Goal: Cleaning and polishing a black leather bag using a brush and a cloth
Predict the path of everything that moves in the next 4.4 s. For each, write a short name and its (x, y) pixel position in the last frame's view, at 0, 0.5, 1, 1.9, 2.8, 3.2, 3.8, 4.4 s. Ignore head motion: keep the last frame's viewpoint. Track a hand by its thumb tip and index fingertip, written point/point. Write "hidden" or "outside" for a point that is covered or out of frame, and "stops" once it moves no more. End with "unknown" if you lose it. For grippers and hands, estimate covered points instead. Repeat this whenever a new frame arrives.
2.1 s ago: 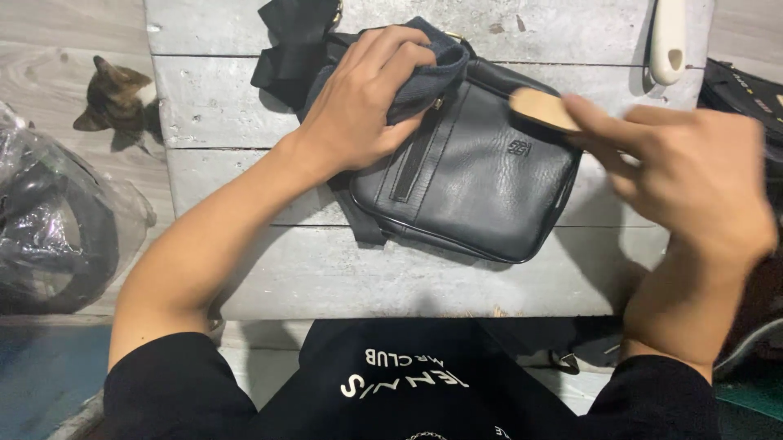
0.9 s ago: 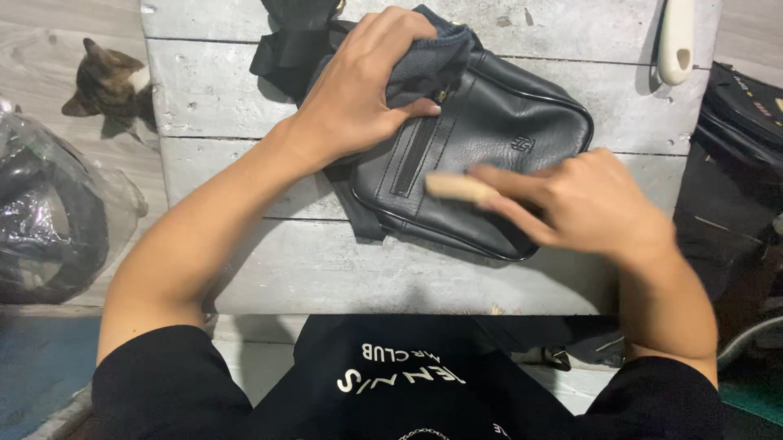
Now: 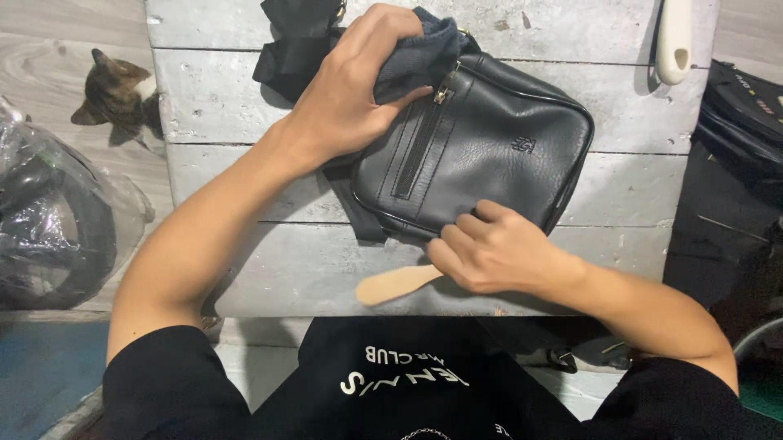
black leather bag: (471, 153) (456, 138) (461, 132) (444, 112) stops
wooden brush: (410, 281) (477, 150) (581, 59) (565, 61) (550, 100) (507, 108) (451, 176) (467, 141)
dark blue-grey cloth: (414, 59) (421, 71) (409, 56) (410, 44) (418, 43) stops
left hand: (432, 85)/(423, 38) (431, 94)/(426, 53) (420, 86)/(409, 22) (422, 68)/(411, 23) (417, 65)/(412, 25) (419, 68)/(416, 25) stops
right hand: (434, 244)/(460, 255) (477, 186)/(530, 168) (523, 109)/(535, 84) (580, 86)/(588, 80) (566, 139)/(566, 133) (513, 150)/(513, 117) (480, 183)/(475, 148) (489, 159)/(490, 122)

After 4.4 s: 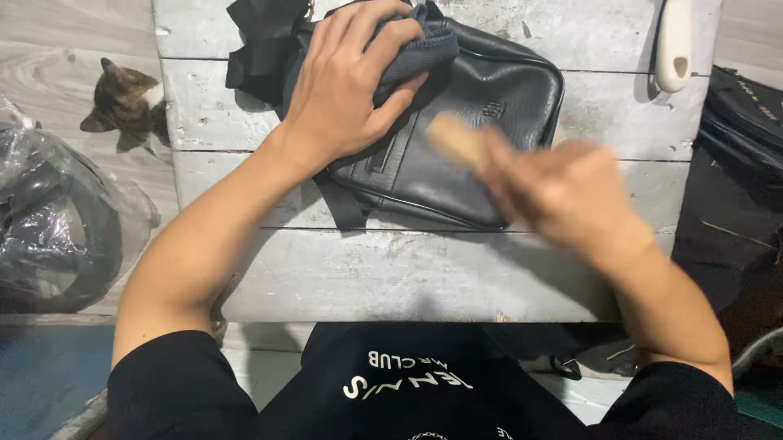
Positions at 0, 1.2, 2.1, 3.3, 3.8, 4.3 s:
black leather bag: (445, 122) (438, 123) (434, 134) (430, 152) (431, 127) (440, 130)
wooden brush: (467, 147) (519, 67) (538, 50) (545, 80) (544, 79) (548, 74)
dark blue-grey cloth: (418, 51) (351, 126) (375, 85) (353, 92) (408, 123) (401, 134)
left hand: (419, 78)/(417, 34) (451, 159)/(440, 168) (509, 100)/(508, 99) (456, 107)/(467, 108) (445, 182)/(456, 191) (503, 195)/(501, 201)
right hand: (490, 165)/(491, 128) (533, 90)/(528, 65) (539, 90)/(541, 73) (538, 90)/(551, 78) (537, 90)/(554, 81) (540, 89)/(557, 83)

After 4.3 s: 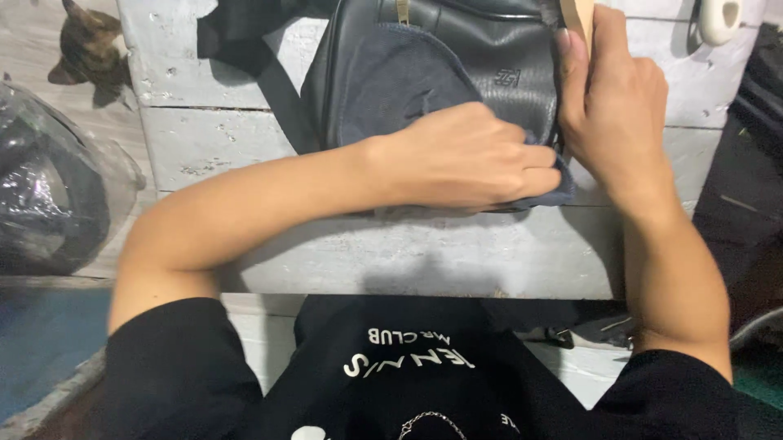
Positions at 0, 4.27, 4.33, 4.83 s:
black leather bag: (447, 88) hidden hidden (470, 85)
wooden brush: (577, 22) (358, 106) (387, 32) (383, 139)
dark blue-grey cloth: (401, 92) hidden hidden outside
right hand: (566, 40)/(586, 34) (403, 112)/(350, 85) (438, 47)/(392, 13) (445, 143)/(368, 126)

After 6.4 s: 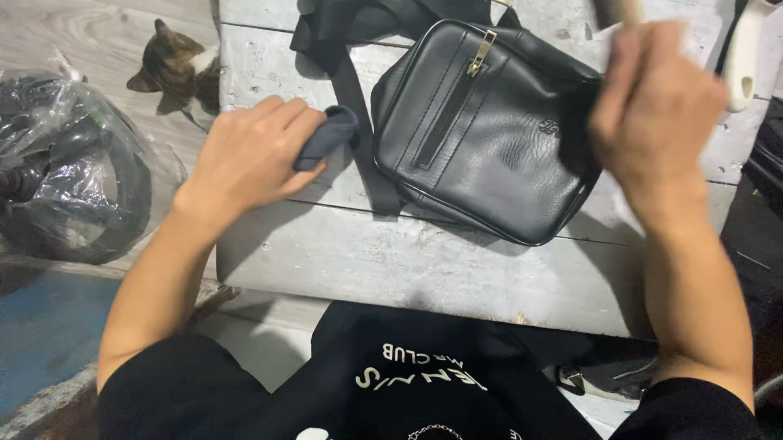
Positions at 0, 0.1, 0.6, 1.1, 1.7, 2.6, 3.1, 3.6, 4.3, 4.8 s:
black leather bag: (494, 132) (494, 132) (525, 128) (624, 37) (546, 120) (544, 139) (547, 126) (567, 113) (569, 130) (570, 134)
wooden brush: (624, 15) (656, 25) (670, 18) (574, 178) (695, 126) (749, 64) (680, 69) (512, 217) (569, 164) (480, 185)
dark blue-grey cloth: (325, 138) (327, 140) (388, 150) (388, 1) (450, 67) (440, 65) (434, 63) (377, 106) (474, 25) (477, 30)
left hand: (325, 157)/(314, 125) (330, 156)/(315, 122) (404, 174)/(366, 139) (391, 14)/outside (480, 121)/(478, 26) (471, 38)/(447, 28) (432, 81)/(431, 69) (384, 105)/(349, 103) (464, 42)/(456, 24) (473, 48)/(460, 34)
right hand: (624, 37)/(633, 59) (630, 19)/(653, 36) (572, 107)/(652, 67) (660, 120)/(642, 98) (568, 171)/(689, 124) (637, 106)/(642, 82) (649, 91)/(694, 66) (540, 208)/(505, 188) (553, 198)/(582, 160) (501, 206)/(496, 173)

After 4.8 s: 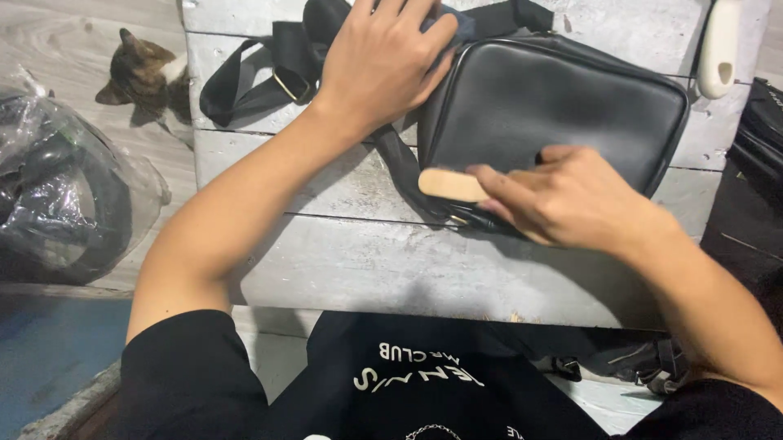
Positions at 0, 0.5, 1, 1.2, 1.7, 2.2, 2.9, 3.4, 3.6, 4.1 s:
black leather bag: (553, 130) (548, 144) (549, 139) (550, 139) (548, 143) (550, 141) (552, 139) (548, 145) stops
wooden brush: (465, 187) (519, 95) (471, 145) (483, 113) (487, 130) (482, 134) (479, 180) (562, 93) (496, 204) (557, 140)
left hand: (450, 45)/(435, 32) (482, 59)/(446, 32) (472, 48)/(446, 43) (471, 47)/(444, 43) (470, 50)/(445, 44) stops
right hand: (487, 207)/(480, 174) (541, 115)/(541, 68) (503, 163)/(470, 130) (512, 136)/(489, 96) (543, 156)/(493, 120) (532, 162)/(492, 119) (516, 202)/(485, 166) (588, 110)/(582, 77) (538, 220)/(503, 190) (609, 178)/(566, 130)

